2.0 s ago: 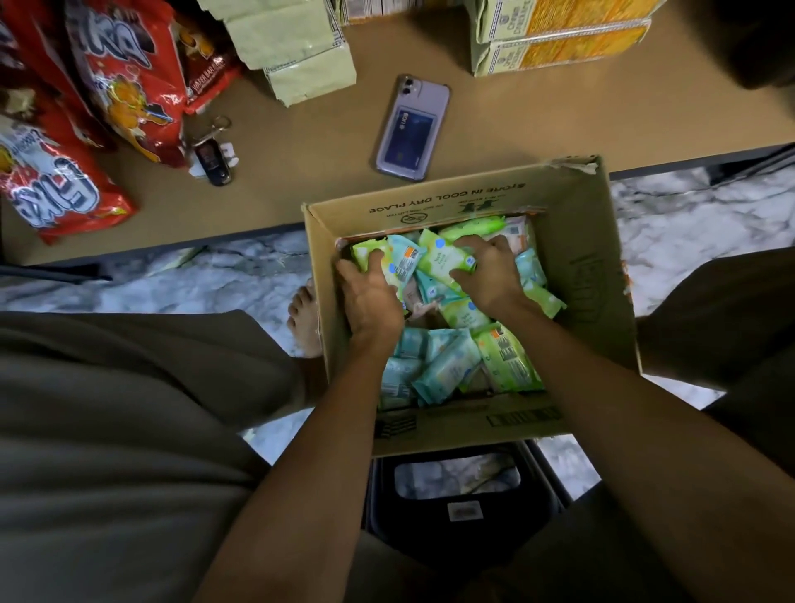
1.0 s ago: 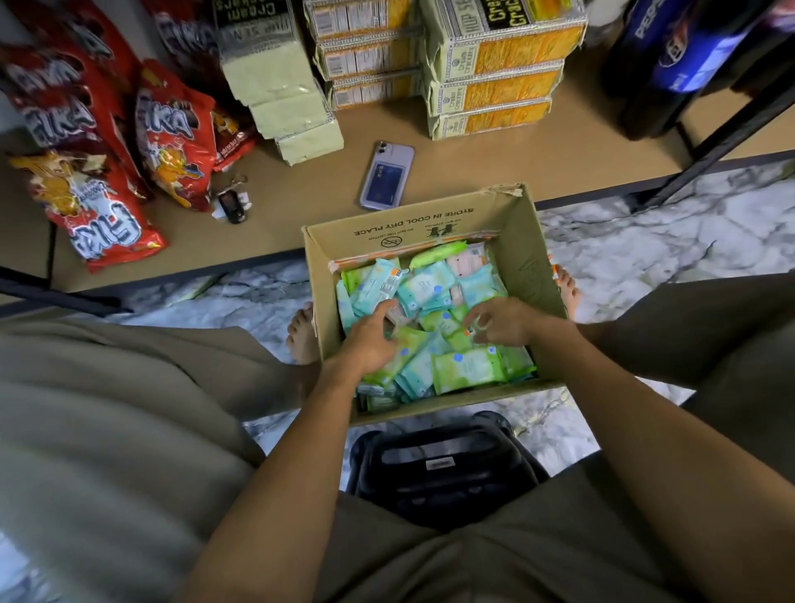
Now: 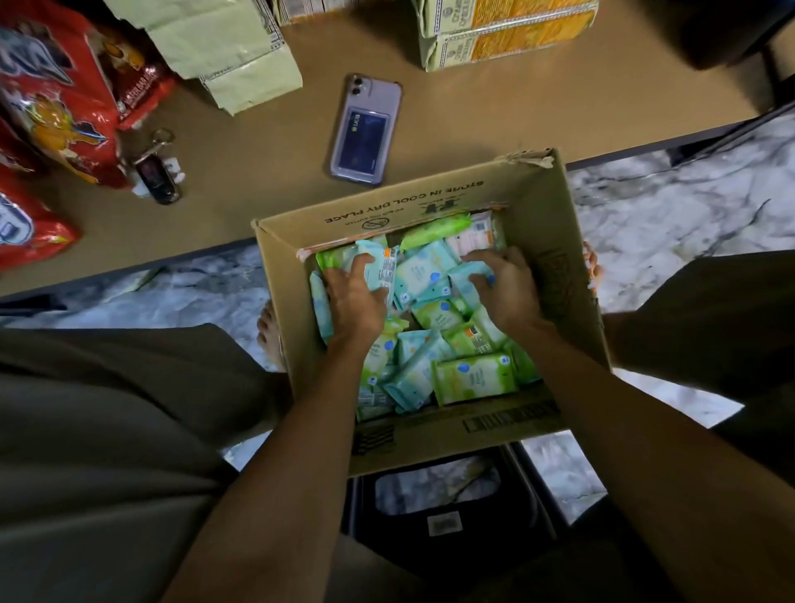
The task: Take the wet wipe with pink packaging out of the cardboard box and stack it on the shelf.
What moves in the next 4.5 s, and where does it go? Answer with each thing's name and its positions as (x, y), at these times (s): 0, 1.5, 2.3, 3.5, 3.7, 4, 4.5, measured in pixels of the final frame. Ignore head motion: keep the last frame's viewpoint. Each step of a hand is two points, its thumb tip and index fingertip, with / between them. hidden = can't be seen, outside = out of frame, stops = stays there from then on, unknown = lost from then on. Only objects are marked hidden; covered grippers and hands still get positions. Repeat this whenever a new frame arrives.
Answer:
pink wet wipe pack: (476, 236) (476, 236) (471, 242) (472, 303) (479, 300) (484, 291) (481, 289)
teal wet wipe pack: (376, 269) (375, 355) stops
teal wet wipe pack: (470, 281) (438, 350) stops
left hand: (382, 289)/(372, 263) (406, 309)/(402, 282) (420, 288)/(421, 259) (380, 330)/(375, 308) (391, 305)/(391, 285) (416, 289)/(417, 270) (414, 278)/(418, 255)
right hand: (477, 278)/(467, 261) (477, 288)/(483, 259) (470, 266)/(473, 235) (475, 314)/(484, 280) (483, 309)/(492, 275) (488, 303)/(498, 271) (484, 301)/(495, 271)

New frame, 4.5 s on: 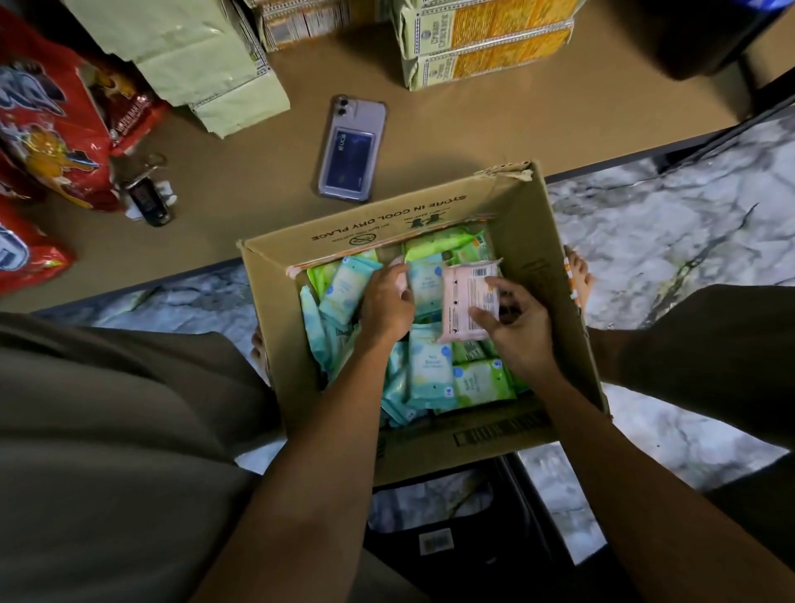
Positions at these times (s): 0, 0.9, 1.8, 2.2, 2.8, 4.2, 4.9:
pink wet wipe pack: (402, 285) (398, 290) (393, 285) (397, 265) (380, 285) hidden hidden
left hand: (404, 291)/(408, 268) (397, 304)/(400, 274) (386, 294)/(396, 267) (380, 279)/(399, 253) (374, 293)/(380, 249) unknown
right hand: (473, 313)/(484, 283) (467, 313)/(479, 282) (464, 310)/(475, 281) (465, 309)/(477, 279) (461, 296)/(479, 260) unknown

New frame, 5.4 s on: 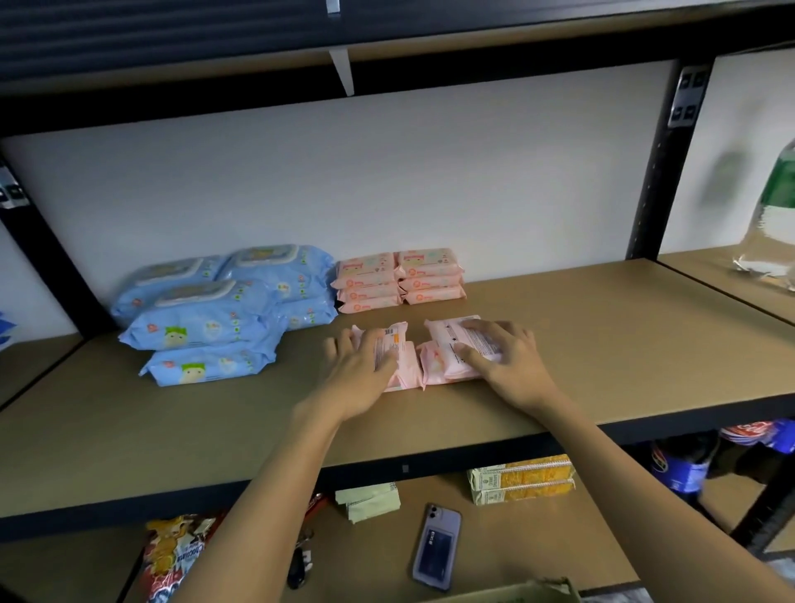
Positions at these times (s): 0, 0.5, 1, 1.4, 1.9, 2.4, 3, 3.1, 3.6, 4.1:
left hand: (390, 347)/(380, 329) (413, 358)/(400, 320) (383, 318)/(401, 297) (376, 321)/(386, 308) (382, 353)/(377, 331) (380, 354)/(375, 330) (376, 356)/(376, 326) (369, 357)/(377, 333) (362, 357)/(371, 338) (356, 364)/(359, 341)
right hand: (459, 346)/(463, 323) (460, 346)/(463, 323) (461, 346)/(464, 322) (461, 347)/(464, 323) (457, 339)/(462, 325) (432, 348)/(461, 322) (474, 303)/(470, 309) (479, 301)/(472, 303) (452, 343)/(466, 311) (468, 341)/(469, 322)

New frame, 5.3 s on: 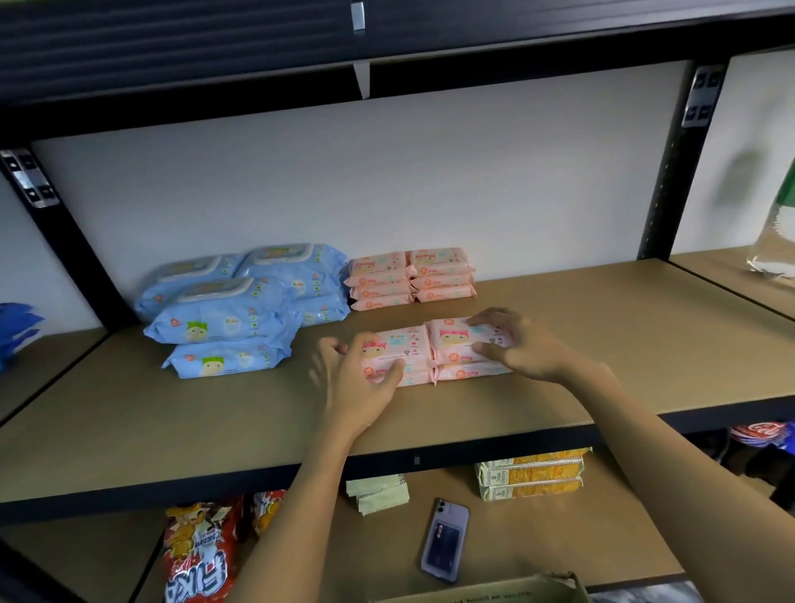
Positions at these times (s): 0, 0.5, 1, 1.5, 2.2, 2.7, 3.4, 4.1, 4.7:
left hand: (398, 361)/(377, 338) (400, 365)/(378, 344) (397, 366)/(380, 343) (422, 376)/(412, 328) (414, 383)/(402, 334) (447, 494)/(445, 450) outside outside outside
right hand: (473, 345)/(469, 326) (474, 342)/(467, 325) (477, 344)/(467, 326) (454, 376)/(443, 326) (461, 374)/(459, 324) (496, 470)/(504, 416) outside/(530, 602) outside outside

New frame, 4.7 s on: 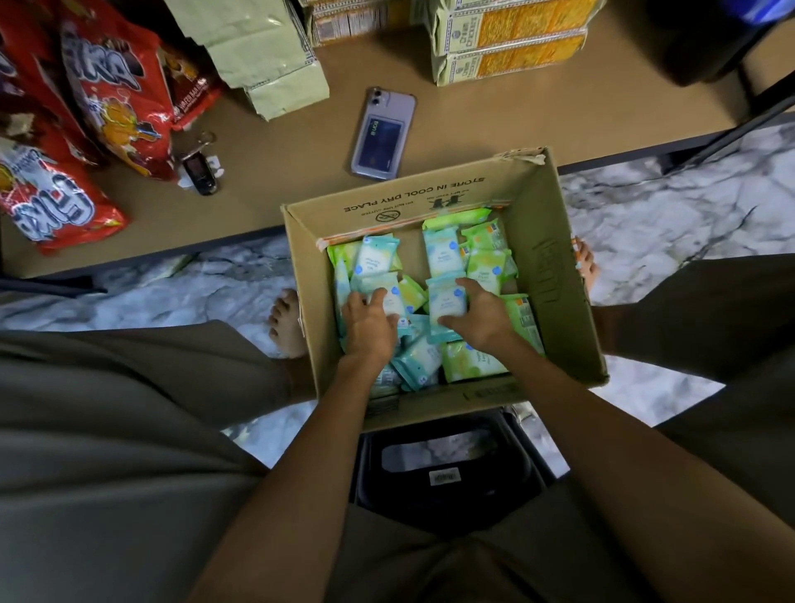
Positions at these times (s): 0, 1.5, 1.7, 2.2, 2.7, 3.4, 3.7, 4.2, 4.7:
green wet wipe pack: (472, 361) (470, 301) (466, 261) (461, 258) (461, 258) hidden hidden hidden hidden
teal wet wipe pack: hidden (397, 307) (399, 272) (405, 258) (405, 258) hidden hidden hidden hidden
teal wet wipe pack: (446, 308) (435, 261) (435, 261) (435, 261) (435, 261) hidden hidden hidden hidden
teal wet wipe pack: (419, 361) (419, 361) (419, 361) (436, 347) (412, 305) (408, 263) stops
green wet wipe pack: hidden (480, 341) (480, 341) (474, 341) (477, 310) (457, 243) (457, 243) (457, 243) hidden
green wet wipe pack: (523, 323) (523, 323) (523, 323) (523, 323) (523, 323) (510, 332) (508, 334) (508, 347) (464, 280)
teal wet wipe pack: hidden hidden hidden hidden (424, 353) (427, 353) (430, 352) (431, 356) (406, 287)
left hand: (394, 314)/(383, 293) (381, 292)/(397, 275) (383, 257)/(386, 236) (436, 353)/(429, 326) (406, 296)/(400, 279) (424, 334)/(417, 311) (422, 351)/(417, 313) (427, 354)/(436, 324) (389, 272)/(380, 230)
right hand: (439, 319)/(457, 283) (479, 299)/(475, 280) (477, 263)/(483, 245) (482, 341)/(469, 304) (476, 300)/(479, 271) (505, 329)/(493, 291) (507, 339)/(502, 290) (500, 341)/(486, 312) (474, 256)/(470, 235)

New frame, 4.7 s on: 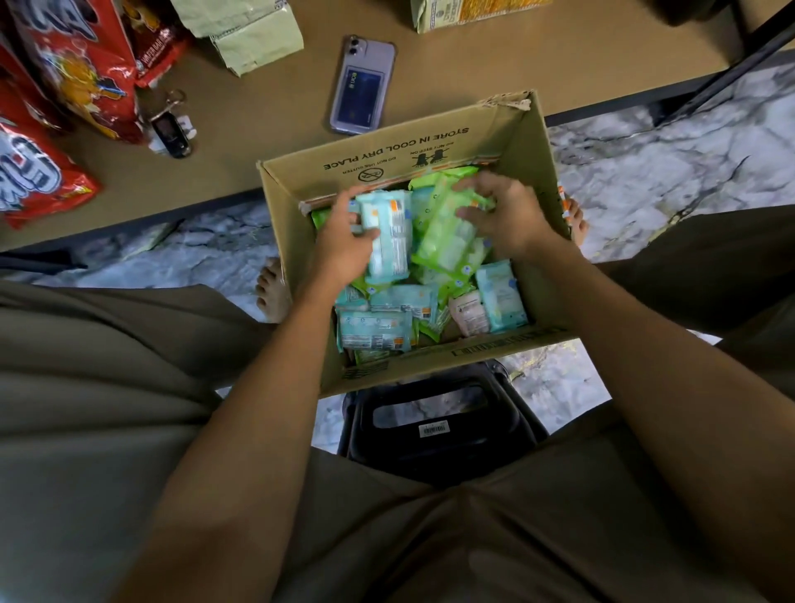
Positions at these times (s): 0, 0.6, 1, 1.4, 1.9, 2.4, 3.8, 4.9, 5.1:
pink wet wipe pack: (470, 313) (470, 313) (470, 313) (470, 313) (470, 313) (479, 313) (466, 232) (445, 272) (444, 270)
pink wet wipe pack: hidden hidden hidden hidden (353, 328) hidden (372, 340) (388, 334) (391, 333)
green wet wipe pack: (447, 230) (450, 202) stops
teal wet wipe pack: (386, 236) (350, 222) stops
teal wet wipe pack: (374, 329) (393, 332) (395, 333) (391, 299) (371, 225) stops
teal wet wipe pack: (501, 295) (497, 303) (497, 303) (484, 284) (428, 205) stops
left hand: (373, 232)/(362, 188) (390, 324)/(404, 306) (381, 330)/(404, 307) (382, 297)/(399, 270) (347, 267)/(360, 254) (372, 301)/(388, 302) (367, 313)/(379, 305) (385, 335)/(371, 308) (393, 332)/(375, 304)
right hand: (460, 212)/(455, 190) (502, 300)/(479, 282) (502, 304)/(474, 280) (486, 278)/(461, 263) (480, 286)/(468, 275) (495, 308)/(462, 297) (488, 232)/(484, 197) (464, 271)/(450, 241) (464, 271)/(450, 241)

